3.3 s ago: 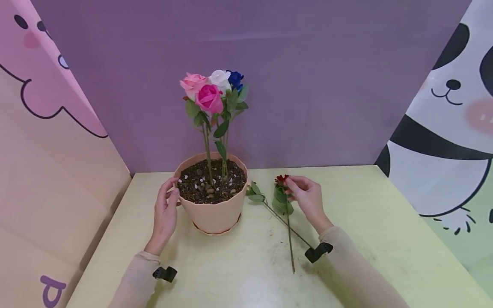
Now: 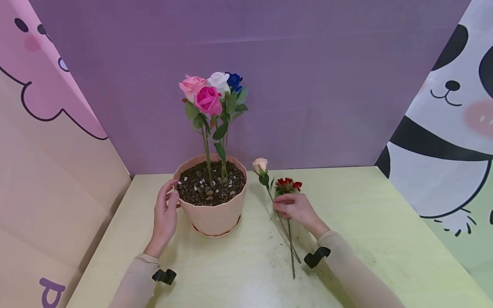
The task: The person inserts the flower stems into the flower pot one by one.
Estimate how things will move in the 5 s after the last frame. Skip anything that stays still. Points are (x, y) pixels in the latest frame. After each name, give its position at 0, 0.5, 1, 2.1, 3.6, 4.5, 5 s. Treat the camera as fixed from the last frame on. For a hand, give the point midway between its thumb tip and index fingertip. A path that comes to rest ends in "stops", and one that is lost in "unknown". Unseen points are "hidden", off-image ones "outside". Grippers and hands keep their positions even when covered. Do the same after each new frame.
peach rose: (267, 187) (273, 174) (277, 165) (285, 132) (246, 107) (219, 120) (217, 121)
right hand: (282, 201) (284, 193) (286, 185) (286, 157) (250, 137) (233, 148) (232, 150)

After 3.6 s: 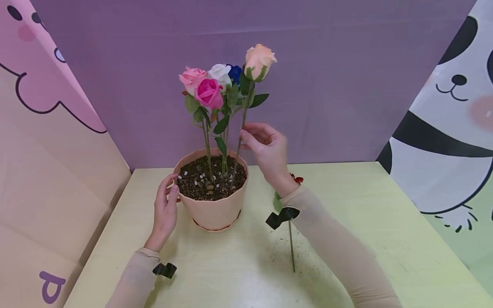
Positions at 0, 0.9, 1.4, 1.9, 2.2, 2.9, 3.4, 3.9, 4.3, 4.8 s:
peach rose: (247, 101) (220, 113) (218, 115) (218, 114) (217, 113) (207, 115) (210, 110) (207, 117) (211, 117) (205, 118)
right hand: (252, 132) (234, 142) (233, 144) (234, 143) (232, 144) (221, 144) (224, 139) (224, 144) (226, 145) (229, 146)

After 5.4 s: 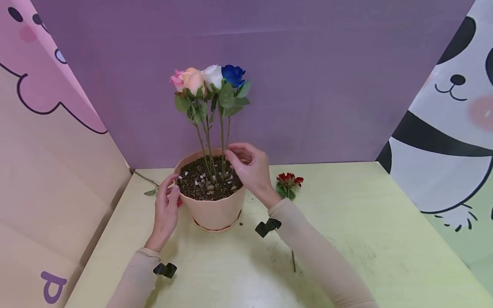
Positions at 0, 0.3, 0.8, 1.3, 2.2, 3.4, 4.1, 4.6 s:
left hand: (189, 179) (189, 179) (189, 179) (189, 179) (179, 177) (169, 180) (169, 186) (166, 177)
right hand: (237, 151) (242, 157) (244, 171) (249, 175) (250, 179) stops

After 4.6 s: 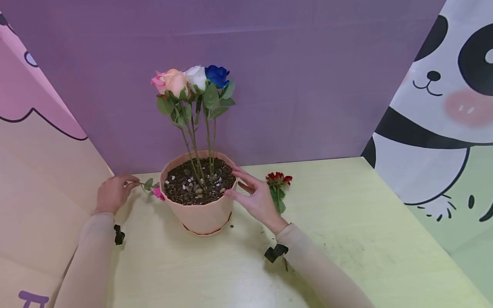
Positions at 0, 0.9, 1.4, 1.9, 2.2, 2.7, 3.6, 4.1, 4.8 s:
hot pink rose: (143, 185) (135, 174) (124, 149) (99, 127) (93, 119) (138, 125) (173, 126) (181, 122) (164, 127)
left hand: (153, 182) (135, 167) (136, 159) (133, 145) (135, 135) (172, 144) (196, 150) (203, 147) (193, 154)

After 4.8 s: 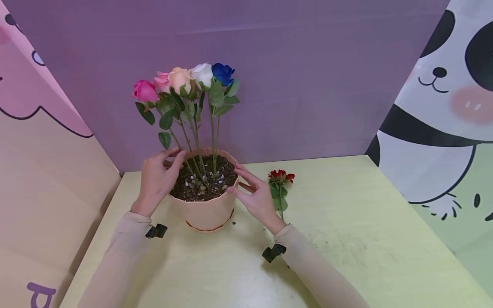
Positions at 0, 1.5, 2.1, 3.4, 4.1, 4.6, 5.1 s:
left hand: (195, 151) (203, 161) (196, 161) (181, 172) stops
right hand: (242, 179) (243, 179) (243, 179) (247, 178) (274, 178) (289, 191) (290, 202)

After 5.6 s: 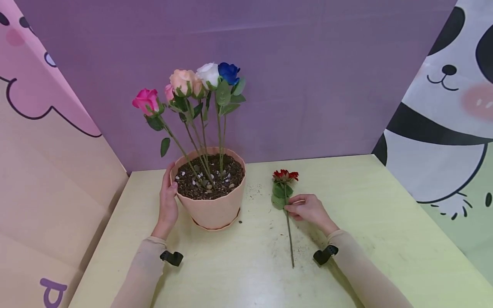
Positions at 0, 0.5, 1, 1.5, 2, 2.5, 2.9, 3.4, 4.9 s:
red flower: (285, 200) (286, 200) (285, 192) (293, 165) (297, 133) (282, 117) (261, 121) (239, 123) (212, 126)
right hand: (294, 203) (295, 204) (295, 197) (297, 171) (299, 140) (285, 128) (265, 132) (246, 135) (229, 144)

